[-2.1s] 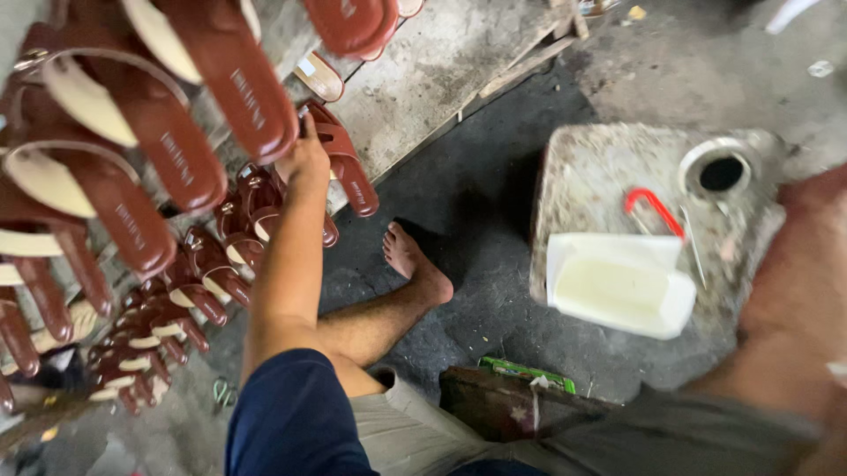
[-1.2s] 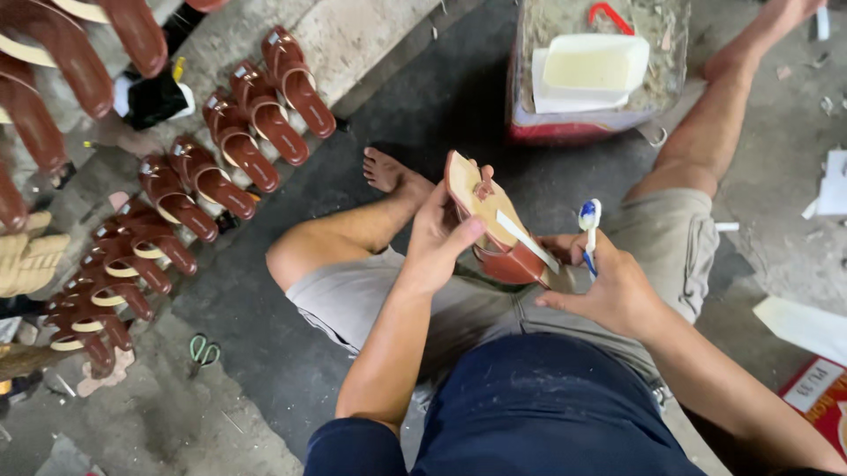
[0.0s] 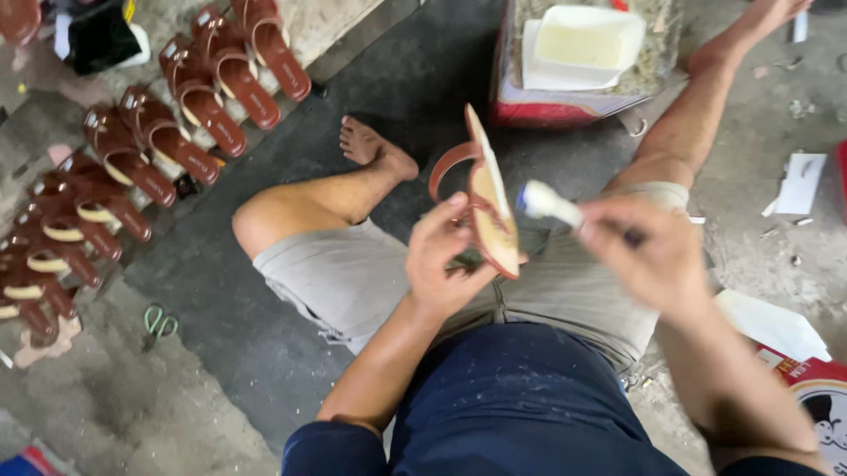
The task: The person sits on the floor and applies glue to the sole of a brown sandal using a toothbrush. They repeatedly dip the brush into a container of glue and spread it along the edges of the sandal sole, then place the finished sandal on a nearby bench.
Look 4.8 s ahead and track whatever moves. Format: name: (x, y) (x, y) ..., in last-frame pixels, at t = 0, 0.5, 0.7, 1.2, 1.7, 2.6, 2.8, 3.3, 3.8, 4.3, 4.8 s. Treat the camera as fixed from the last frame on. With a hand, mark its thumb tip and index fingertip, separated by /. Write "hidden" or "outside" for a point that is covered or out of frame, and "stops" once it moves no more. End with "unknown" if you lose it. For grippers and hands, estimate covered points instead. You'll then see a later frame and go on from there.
brown sandal with white strip on sole: (487, 196) (493, 201) (497, 202) (508, 205) (534, 246) (530, 269) (527, 267) (530, 276) (529, 276) (515, 271) (506, 284)
blue and white toothbrush: (589, 221) (570, 248) (582, 274) (579, 247) (586, 262) (582, 279) (586, 282) (604, 220) (592, 236) (577, 269) (586, 207)
left hand: (516, 255)/(468, 225) (526, 273)/(498, 259) (531, 276)/(492, 253) (532, 284)/(509, 270) (548, 317)/(509, 263) (539, 333)/(499, 232) (534, 331)/(493, 220) (514, 347)/(513, 202) (521, 333)/(516, 202) (510, 322)/(501, 190) (470, 327)/(502, 197)
right hand: (588, 230)/(587, 215) (571, 252)/(577, 242) (574, 272)/(579, 261) (584, 251)/(593, 242) (580, 262)/(591, 255) (578, 278)/(592, 269) (585, 280)/(599, 271) (600, 225)/(606, 210) (583, 233)/(594, 224) (572, 267)/(582, 257) (577, 209)/(584, 210)

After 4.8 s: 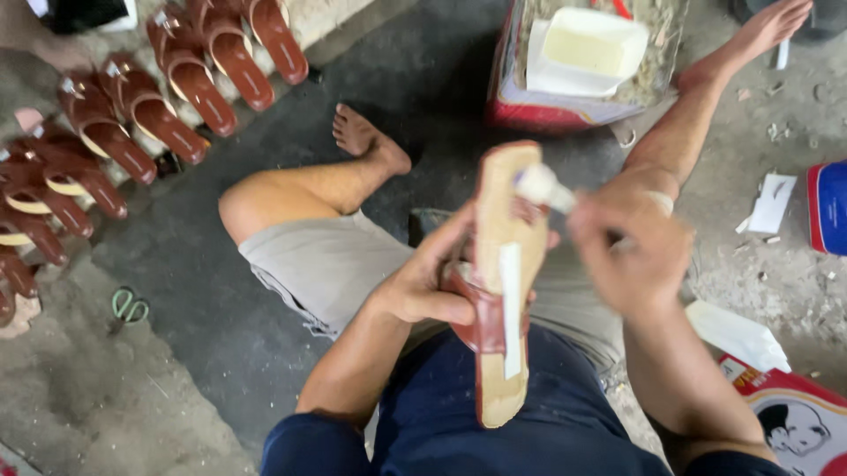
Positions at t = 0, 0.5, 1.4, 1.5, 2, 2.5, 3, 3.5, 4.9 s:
brown sandal with white strip on sole: (506, 280) (480, 274) (498, 242) (509, 253) (510, 268) (488, 243) (480, 234) (474, 216) (465, 207)
blue and white toothbrush: (585, 212) (612, 85) (574, 257) (569, 244) (574, 266) (579, 284) (579, 277) (608, 304) (652, 89)
left hand: (469, 320)/(505, 195) (438, 276)/(475, 186) (479, 253)/(456, 154) (495, 265)/(470, 160) (505, 293)/(479, 174) (484, 260)/(433, 158) (488, 256)/(419, 159) (458, 224)/(409, 149) (477, 231)/(434, 182)
right hand: (576, 213)/(583, 214) (612, 89)/(614, 84) (573, 258)/(569, 243) (564, 250)/(565, 236) (576, 270)/(577, 255) (579, 287)/(582, 275) (580, 279)/(586, 267) (604, 309)/(613, 296) (667, 98)/(675, 93)

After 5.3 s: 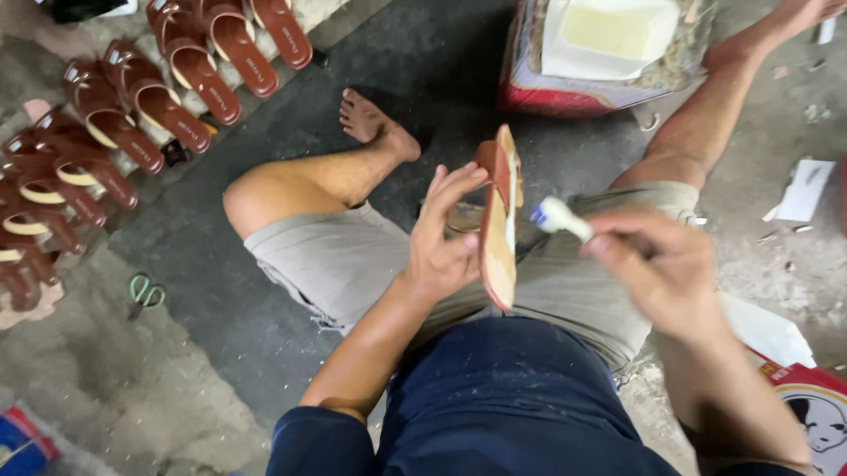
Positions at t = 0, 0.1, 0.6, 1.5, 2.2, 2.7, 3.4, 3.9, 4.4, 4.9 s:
brown sandal with white strip on sole: (500, 216) (510, 219) (516, 215) (550, 252) (541, 270) (529, 270) (518, 244) (520, 238) (513, 218) (515, 206)
blue and white toothbrush: (598, 238) (567, 265) (579, 272) (600, 209) (602, 208) (598, 221) (599, 256) (598, 249) (592, 269) (583, 272)
left hand: (506, 232)/(480, 214) (505, 250)/(488, 213) (515, 257)/(511, 233) (544, 289)/(540, 208) (538, 280)/(518, 174) (524, 265)/(504, 152) (510, 248)/(475, 147) (515, 242)/(474, 146) (510, 233)/(468, 140) (508, 193)/(491, 131)
right hand: (602, 240)/(597, 221) (572, 264)/(565, 250) (576, 272)/(581, 263) (606, 213)/(608, 199) (598, 207)/(605, 200) (596, 216)/(600, 210) (602, 255)/(604, 246) (598, 248)/(607, 242) (587, 269)/(593, 262) (577, 271)/(588, 264)

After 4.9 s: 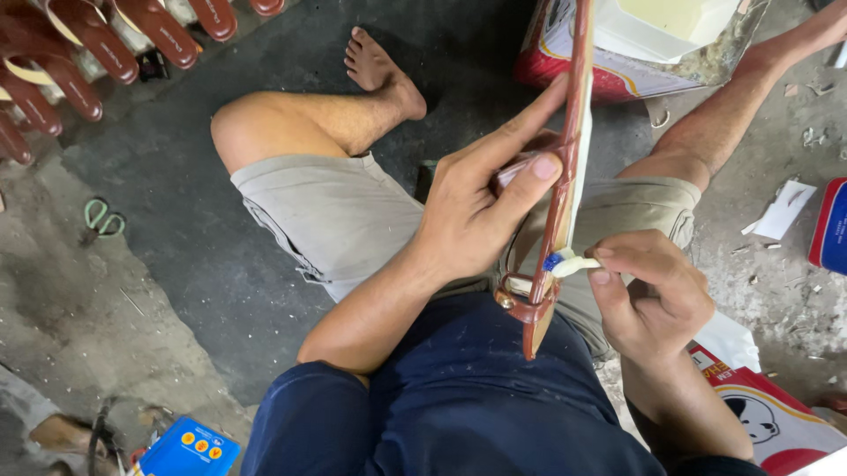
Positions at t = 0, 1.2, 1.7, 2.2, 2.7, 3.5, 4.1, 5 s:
brown sandal with white strip on sole: (560, 178) (553, 170) (572, 209) (642, 194) (661, 186) (583, 113) (560, 169) (608, 155)
blue and white toothbrush: (602, 262) (665, 158) (626, 134) (732, 147) (725, 148) (557, 208) (631, 279) (692, 152)
left hand: (556, 163)/(549, 92) (516, 143)/(518, 87) (557, 244)/(563, 176) (567, 250)/(591, 152) (592, 218)/(639, 92) (566, 139)/(554, 94) (540, 248)/(532, 151) (593, 208)/(584, 132)
right hand: (596, 260)/(609, 254) (650, 185)/(624, 179) (614, 166)/(576, 149) (675, 184)/(666, 159) (672, 184)/(659, 162) (579, 170)/(575, 148) (634, 283)/(647, 271) (671, 171)/(633, 166)

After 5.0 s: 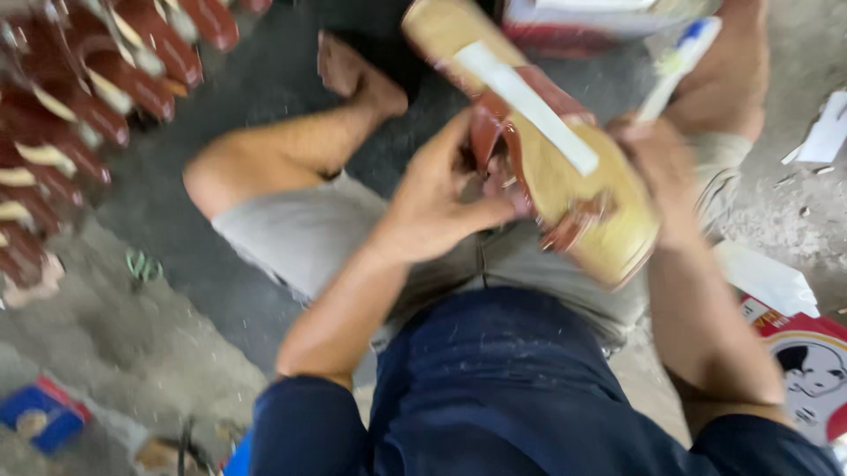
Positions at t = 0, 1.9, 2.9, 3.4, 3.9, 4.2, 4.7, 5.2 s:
brown sandal with white strip on sole: (536, 139) outside hidden hidden hidden hidden hidden hidden
blue and white toothbrush: (658, 99) hidden hidden hidden (735, 40) (512, 127) (575, 216) (629, 34)
brown sandal with white strip on sole: outside outside outside (232, 13) outside (396, 80) (451, 207) (437, 200)
left hand: (527, 200)/(511, 118) outside outside outside outside (385, 123)/(348, 56) (398, 240)/(449, 164) (428, 217)/(417, 151)

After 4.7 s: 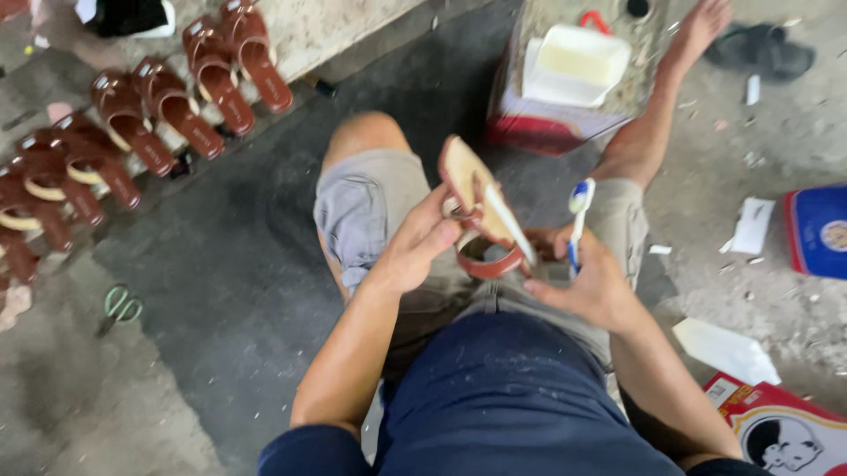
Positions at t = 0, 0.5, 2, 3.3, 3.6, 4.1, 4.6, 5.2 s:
blue and white toothbrush: (577, 235) (610, 109) (577, 219) (582, 273) (580, 270) (587, 273) (601, 246) (604, 240)
brown sandal with white strip on sole: (487, 212) (470, 212) (532, 210) (525, 213) (535, 228) (530, 234) (542, 266) (536, 276)
left hand: (446, 230)/(478, 187) (458, 229)/(446, 181) (539, 293)/(515, 232) (543, 296)/(516, 208) (542, 303)/(519, 212) (550, 307)/(517, 198) (554, 310)/(541, 214) (548, 299)/(548, 211)
right hand: (530, 285)/(565, 254) (615, 129)/(638, 109) (581, 221)/(586, 209) (577, 270)/(583, 260) (575, 268)/(582, 257) (583, 271)/(589, 259) (597, 247)/(607, 236) (600, 233)/(608, 226)

